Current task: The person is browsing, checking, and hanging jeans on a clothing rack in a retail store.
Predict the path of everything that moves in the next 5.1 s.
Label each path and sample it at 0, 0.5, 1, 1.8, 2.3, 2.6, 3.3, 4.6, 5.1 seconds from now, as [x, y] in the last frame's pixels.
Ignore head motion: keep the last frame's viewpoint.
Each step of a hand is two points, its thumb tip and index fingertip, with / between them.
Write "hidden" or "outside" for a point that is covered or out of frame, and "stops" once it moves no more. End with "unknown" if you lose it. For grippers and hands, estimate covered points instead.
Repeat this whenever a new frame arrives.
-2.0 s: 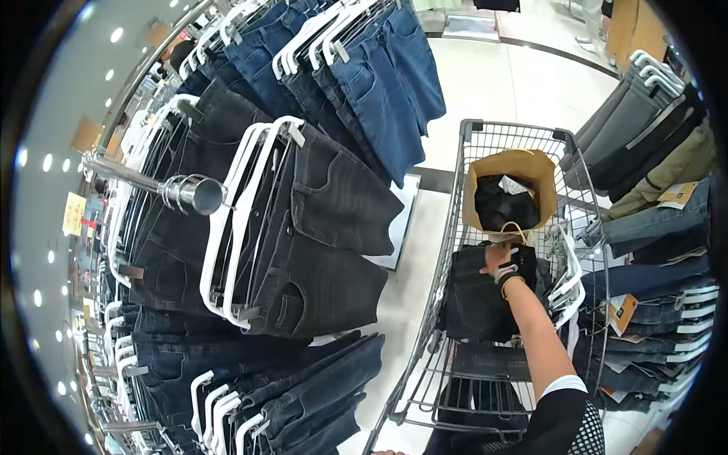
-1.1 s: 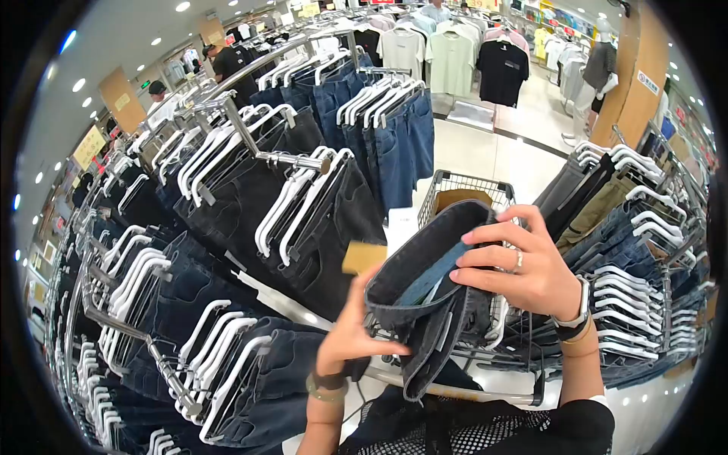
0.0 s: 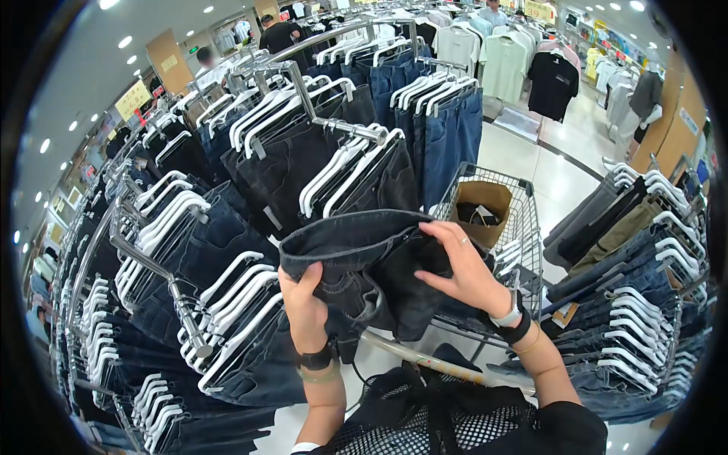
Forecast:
black denim shorts: [370, 267] [345, 297] [359, 296] [362, 290] [378, 288] [412, 313] [398, 297] [413, 302] [414, 298]
left hand: [309, 263]/[301, 238] [264, 299]/[259, 277] [269, 288]/[268, 275] [275, 270]/[274, 262] [306, 250]/[267, 233] [398, 288]/[393, 287] [410, 296]/[411, 301] [409, 289]/[408, 300] [423, 299]/[419, 304]
right hand: [420, 273]/[424, 226] [435, 262]/[415, 248] [421, 272]/[425, 269] [420, 277]/[428, 256] [417, 291]/[411, 285] [404, 272]/[422, 292] [426, 279]/[427, 274] [431, 322]/[448, 321] [425, 312]/[430, 304]

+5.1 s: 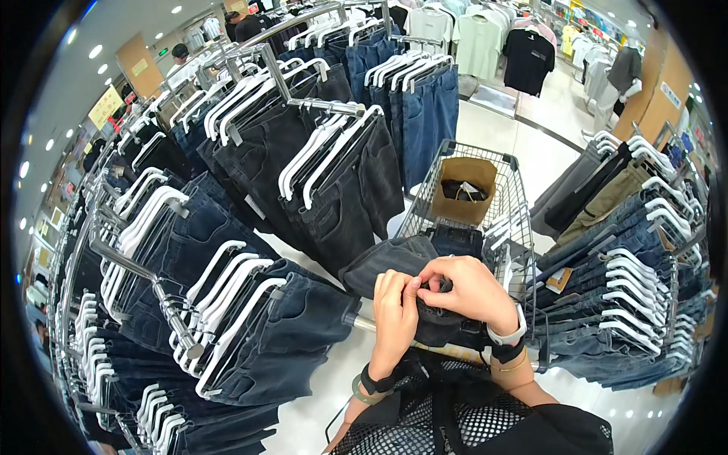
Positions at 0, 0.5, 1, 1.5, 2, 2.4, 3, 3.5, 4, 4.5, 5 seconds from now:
black denim shorts: [407, 279] [421, 272] [435, 279] [429, 296] [420, 311] [417, 311] [423, 303] [425, 299] [429, 307] [452, 326] [521, 241]
left hand: [418, 278]/[414, 285] [422, 295]/[434, 266] [439, 264]/[429, 257] [438, 303]/[424, 307] [422, 313]/[403, 319] [425, 341]/[411, 343] [413, 354]/[394, 353] [405, 352]/[398, 347] [422, 365]/[421, 347] [346, 329]/[353, 311] [291, 158]/[288, 134]
right hand: [422, 292]/[426, 283] [437, 273]/[438, 267] [456, 247]/[456, 242] [459, 267]/[466, 262] [442, 289]/[447, 283] [450, 310]/[459, 305] [477, 289]/[482, 284] [474, 285]/[477, 282] [475, 363]/[470, 339] [538, 341]/[544, 330] [643, 193]/[647, 184]

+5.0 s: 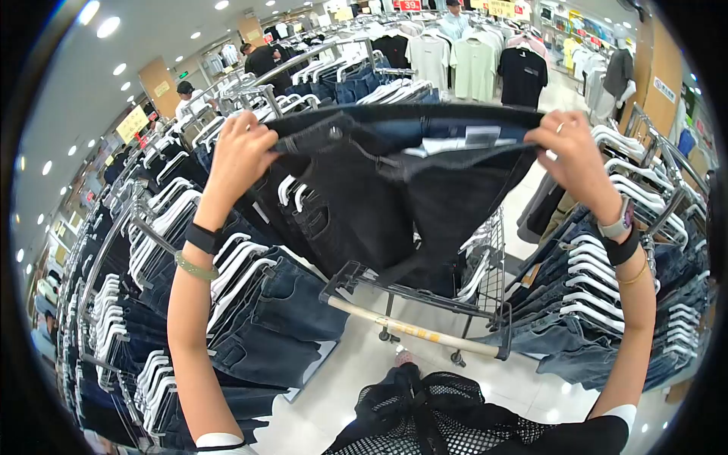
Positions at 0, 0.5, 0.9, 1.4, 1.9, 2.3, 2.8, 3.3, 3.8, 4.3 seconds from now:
black denim shorts: [400, 193] [417, 317] [411, 332] [405, 319] [419, 305] [421, 310] [408, 318] [409, 317] [418, 327] [421, 318]
left hand: [272, 156]/[269, 142] [312, 391]/[311, 390] [297, 368]/[299, 363] [231, 319]/[225, 305] [353, 278]/[346, 246] [412, 336]/[405, 308] [418, 338]/[427, 327] [417, 337]/[428, 325] [402, 341]/[414, 331] [369, 284]/[359, 256]
right hand: [544, 152]/[536, 141] [530, 367]/[530, 364] [494, 406]/[501, 399] [527, 429]/[570, 414] [502, 291]/[504, 263] [430, 344]/[440, 323] [415, 311]/[418, 305] [422, 292]/[425, 288] [443, 247]/[445, 246] [473, 280]/[486, 294]

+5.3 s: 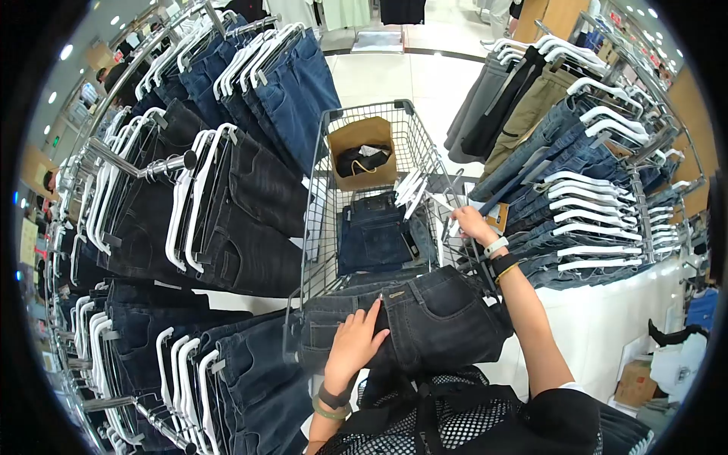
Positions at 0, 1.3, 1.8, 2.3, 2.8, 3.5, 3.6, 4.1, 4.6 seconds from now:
black denim shorts: [404, 324] [407, 329] [407, 329] [407, 329] [407, 329] [396, 336] [397, 335] [393, 344] [395, 344]
white clip hanger: [452, 218] [469, 222] [478, 321] [413, 341] [380, 331] [399, 326] [410, 311] [424, 281] [423, 260]
left hand: [386, 332]/[377, 300] [409, 392]/[393, 372] [365, 420]/[345, 359] [341, 380]/[339, 368] [313, 352]/[315, 336] [326, 321]/[322, 307] [328, 323]/[322, 314] [312, 331]/[300, 324] [309, 338]/[296, 335]
right hand: [454, 211]/[450, 221] [481, 225]/[479, 234] [575, 313]/[563, 320] [494, 311]/[486, 307] [346, 361]/[342, 341] [369, 376]/[363, 359] [380, 370]/[370, 351] [390, 316]/[388, 307] [378, 307]/[389, 297]

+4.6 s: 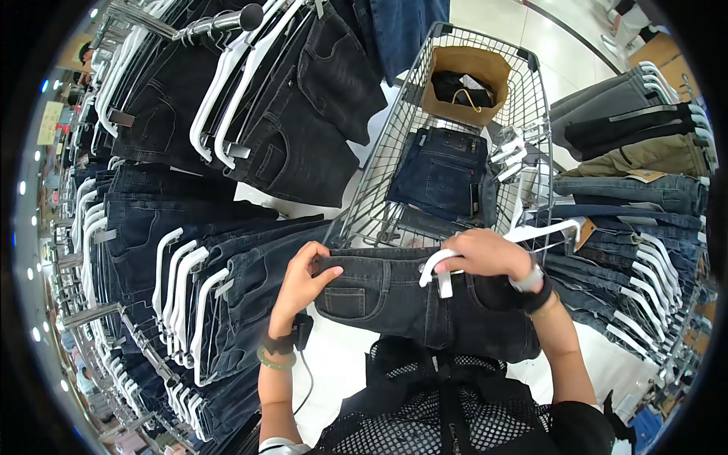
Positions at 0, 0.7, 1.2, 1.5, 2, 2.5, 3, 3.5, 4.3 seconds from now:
black denim shorts: [423, 301] [423, 308] [426, 306] [424, 305] [424, 307] [425, 304] [422, 303] [415, 301] [424, 280]
white clip hanger: [506, 239] [400, 236] [406, 236] [408, 237] [404, 233] [396, 232] [402, 237] [414, 235] [398, 207]
left hand: [340, 270]/[326, 261] [325, 283]/[325, 266] [327, 282]/[322, 274] [325, 281]/[318, 275] [329, 288]/[322, 282] [328, 284]/[324, 279] [327, 273]/[316, 272] [324, 268]/[313, 268] [328, 233]/[328, 226]
right hand: [438, 270]/[450, 258] [337, 260]/[352, 236] [330, 254]/[345, 237] [333, 260]/[348, 245] [341, 261]/[356, 247] [338, 261]/[353, 247] [334, 263]/[345, 248] [331, 261]/[345, 244] [485, 196]/[486, 194]

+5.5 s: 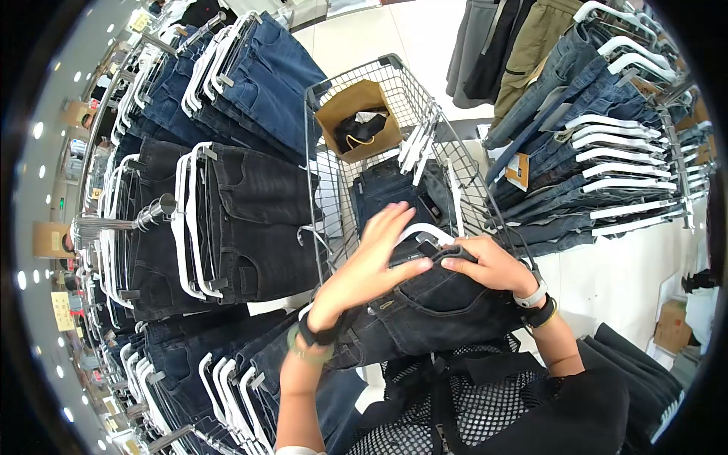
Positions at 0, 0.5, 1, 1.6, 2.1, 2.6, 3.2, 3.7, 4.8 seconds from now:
black denim shorts: [423, 313] [435, 309] [441, 313] [457, 317] [444, 341] [293, 318] [245, 285] [268, 248] [271, 232]
white clip hanger: [364, 264] [365, 250] [363, 260] [392, 272] [383, 297] [95, 281] [170, 250] [221, 218] [216, 237]
left hand: [422, 268]/[413, 213] [409, 242]/[407, 233] [415, 243]/[408, 236] [442, 259]/[433, 240] [390, 301]/[382, 294] [91, 353]/[89, 340] [163, 265]/[164, 263] [225, 196]/[223, 201] [281, 227]/[275, 216]
right hand: [445, 263]/[442, 253] [459, 267]/[454, 256] [462, 267]/[458, 259] [472, 263]/[472, 253] [493, 276]/[487, 265] [549, 260]/[545, 257] [512, 284]/[514, 281] [513, 273]/[514, 272] [506, 256]/[506, 255]

